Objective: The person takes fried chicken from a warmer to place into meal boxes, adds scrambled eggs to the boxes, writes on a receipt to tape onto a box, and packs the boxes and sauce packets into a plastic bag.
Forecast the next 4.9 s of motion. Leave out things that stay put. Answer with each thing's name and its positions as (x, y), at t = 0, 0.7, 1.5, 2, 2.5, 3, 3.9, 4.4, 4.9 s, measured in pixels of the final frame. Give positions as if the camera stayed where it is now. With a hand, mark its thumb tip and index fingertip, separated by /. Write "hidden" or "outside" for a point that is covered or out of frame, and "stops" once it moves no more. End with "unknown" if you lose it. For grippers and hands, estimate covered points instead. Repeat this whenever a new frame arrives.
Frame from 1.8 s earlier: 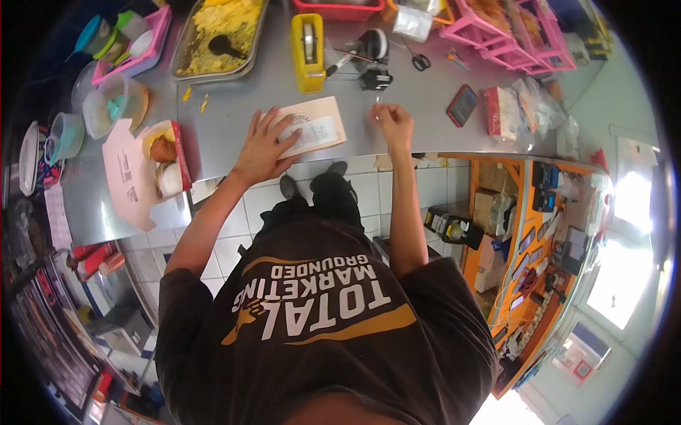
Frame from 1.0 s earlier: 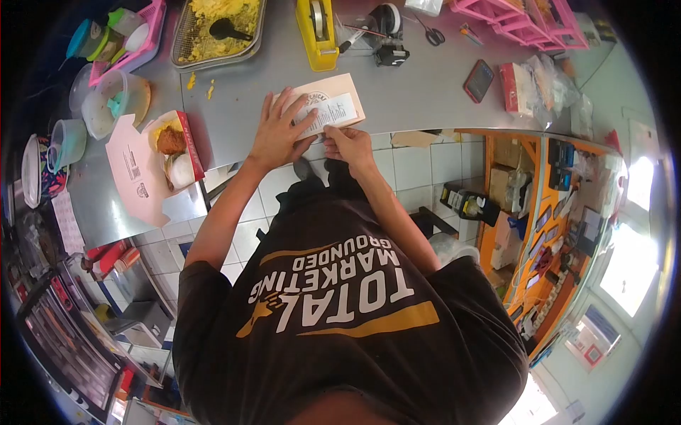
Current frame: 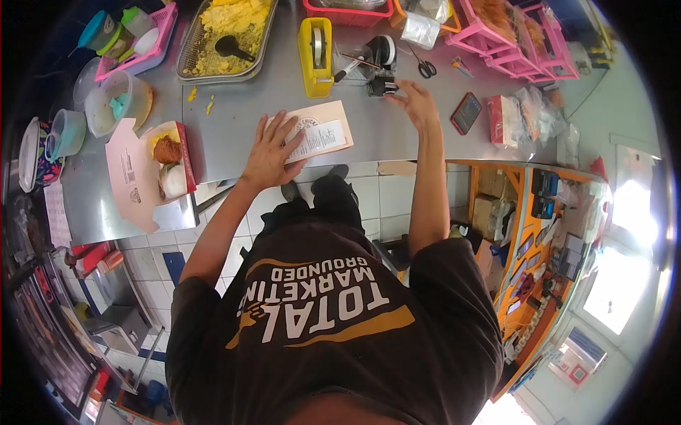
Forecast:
meal box with receipt taped on: (314, 131) (313, 130) (365, 130) (434, 131) stops
red and cream meal box with logo: (162, 165) (162, 165) (165, 165) (250, 146) (278, 138) (279, 134) (279, 137) stops
left hand: (301, 160)/(303, 134) (300, 160)/(303, 133) (182, 186)/(179, 196) (220, 178)/(216, 171) (232, 107)/(235, 104) (234, 92)/(239, 92) (236, 130)/(240, 131) (244, 147)/(236, 129) (264, 165)/(273, 117)
right hand: (394, 82)/(391, 84) (320, 128)/(323, 121) (366, 156)/(390, 121) (383, 129)/(393, 109) (315, 91)/(316, 80) (305, 75)/(306, 78) (324, 108)/(321, 115) (322, 137)/(318, 124) (303, 158)/(318, 141)

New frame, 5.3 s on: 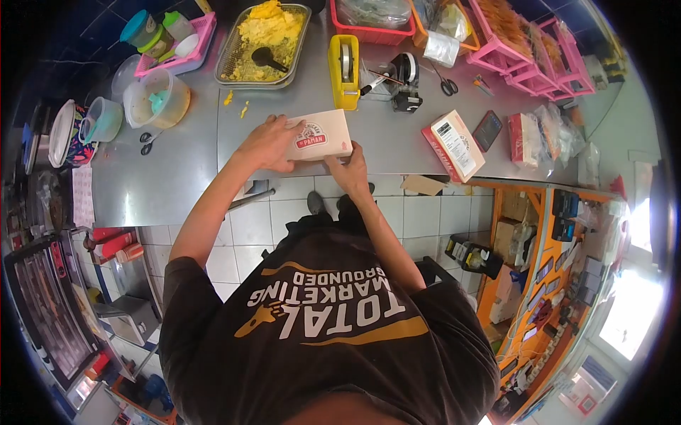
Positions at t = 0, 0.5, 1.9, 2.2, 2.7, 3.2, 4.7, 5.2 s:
red and cream meal box with logo: (314, 137) (316, 138) (320, 134) (320, 135) (324, 133) (372, 139) hidden hidden
small orange and dark meal box: hidden hidden hidden hidden hidden (563, 145) (570, 166) (566, 154)
left hand: (289, 163)/(302, 122) (292, 164)/(310, 132) (317, 159)/(332, 132) (320, 159)/(325, 125) (319, 162)/(331, 129) (379, 160)/(373, 121) (587, 184)/(593, 179) (589, 185)/(593, 181)
right hand: (327, 156)/(350, 142) (349, 147)/(352, 139) (411, 111)/(409, 113) (336, 156)/(333, 161) (333, 159)/(336, 156) (464, 157)/(492, 136) (546, 277)/(551, 278) (549, 272)/(553, 274)

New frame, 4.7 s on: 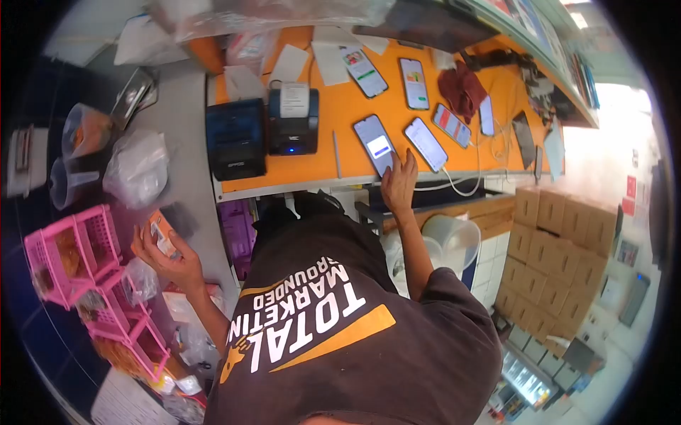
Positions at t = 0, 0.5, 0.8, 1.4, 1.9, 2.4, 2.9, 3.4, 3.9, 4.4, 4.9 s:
large clear plastic bag: hidden hidden hidden (142, 163) (124, 165) (127, 172) (139, 165) (127, 151) hidden outside outside
left hand: (167, 233)/(147, 222) (163, 203)/(145, 189) (144, 205)/(123, 195) (126, 189)/(119, 185) (101, 171)/(101, 168) (108, 196)/(107, 196) (115, 181)/(108, 181) (133, 165)/(119, 163) (96, 236)/(81, 230) outside (395, 418)/(392, 416)
right hand: (390, 168)/(396, 152) (382, 162)/(388, 146) (255, 121)/(250, 106) (118, 176)/(127, 172) (135, 158)/(137, 146) (122, 171)/(123, 160) (115, 172)/(118, 169) (84, 163)/(79, 159) unknown

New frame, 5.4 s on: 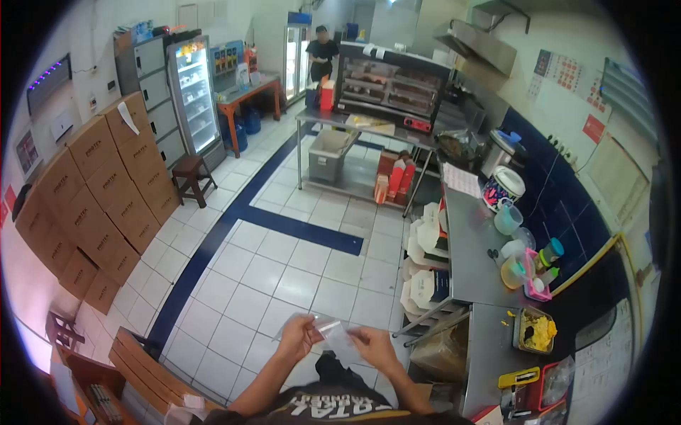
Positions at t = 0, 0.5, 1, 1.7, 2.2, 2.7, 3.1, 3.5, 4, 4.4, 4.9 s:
large clear plastic bag: (330, 336) (311, 228) (302, 162) (333, 125) (348, 123) (347, 116) (351, 120) (358, 127) (337, 151) (321, 159) (351, 205)
left hand: (310, 315)/(314, 317) (297, 211)/(301, 208) (302, 161)/(304, 160) (334, 118)/(332, 121) (349, 115)/(348, 118) (347, 112)/(347, 114) (346, 114)/(346, 114) (352, 120)/(354, 120) (353, 146)/(354, 144) (340, 166)/(339, 167) (372, 210)/(371, 212)
right hand: (351, 336)/(349, 329) (318, 226)/(318, 231) (306, 162)/(306, 167) (333, 124)/(331, 130) (356, 126)/(354, 127) (350, 119)/(349, 120) (353, 124)/(353, 126) (353, 135)/(356, 134) (318, 159)/(317, 160) (317, 162)/(321, 164) (330, 206)/(327, 206)

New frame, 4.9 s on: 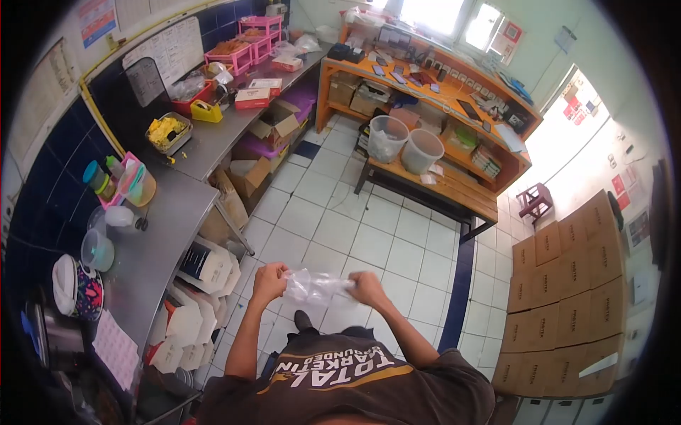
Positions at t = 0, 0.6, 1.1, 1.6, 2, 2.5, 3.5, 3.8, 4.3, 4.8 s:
red and cream meal box with logo: (252, 99) (252, 99) (252, 99) (252, 99) (252, 99) (253, 97) (265, 102) (295, 94) (266, 99) (264, 91)
large clear plastic bag: (316, 289) (309, 196) (325, 125) (306, 101) (292, 93) (308, 97) (306, 95) (291, 72) (276, 84) (275, 81)
left hand: (288, 274)/(289, 274) (291, 177)/(290, 179) (307, 116)/(308, 113) (285, 101)/(286, 103) (271, 99)/(269, 97) (261, 96)/(261, 80) (272, 97)/(263, 87) (303, 86)/(284, 85) (265, 85)/(262, 94) (264, 80)/(260, 89)
right hand: (348, 287)/(353, 285) (324, 188)/(328, 183) (329, 125)/(332, 110) (327, 92)/(329, 89) (310, 85)/(311, 82) (314, 89)/(318, 89) (308, 86)/(313, 88) (291, 71)/(296, 72) (298, 84)/(299, 83) (301, 82)/(299, 83)

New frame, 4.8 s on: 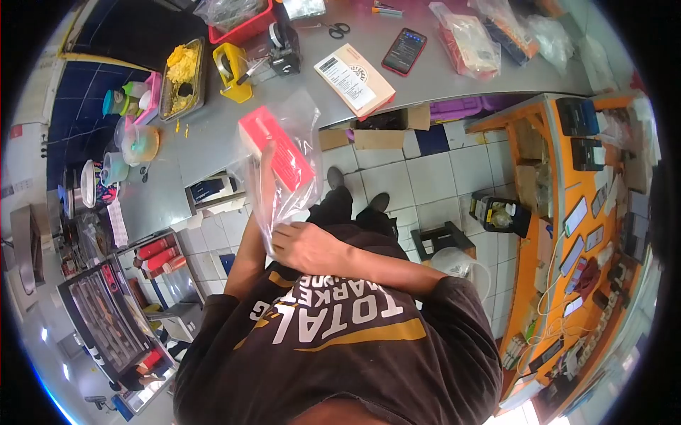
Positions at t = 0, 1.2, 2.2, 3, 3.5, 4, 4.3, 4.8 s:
meal box with receipt taped on: (354, 81) (354, 81) (361, 88) (267, 119) (279, 125) (303, 88) stops
red and cream meal box with logo: (277, 149) (263, 120) (269, 61) (269, 61) (269, 61) (254, 31) (246, 18) outside
large clear plastic bag: (281, 170) (265, 128) (281, 130) (312, 104) (281, 96) (303, 77) (294, 74) (294, 74)
left hand: (267, 142)/(272, 138) (270, 135)/(255, 103) (340, 81)/(377, 58) (261, 112)/(256, 66) (271, 115)/(263, 74) (229, 98)/(229, 88) outside outside
right hand: (286, 257)/(284, 250) (255, 56)/(251, 66) (310, 107)/(316, 118) (319, 44)/(313, 53) (292, 27)/(284, 34) (319, 2)/(317, 13) outside outside

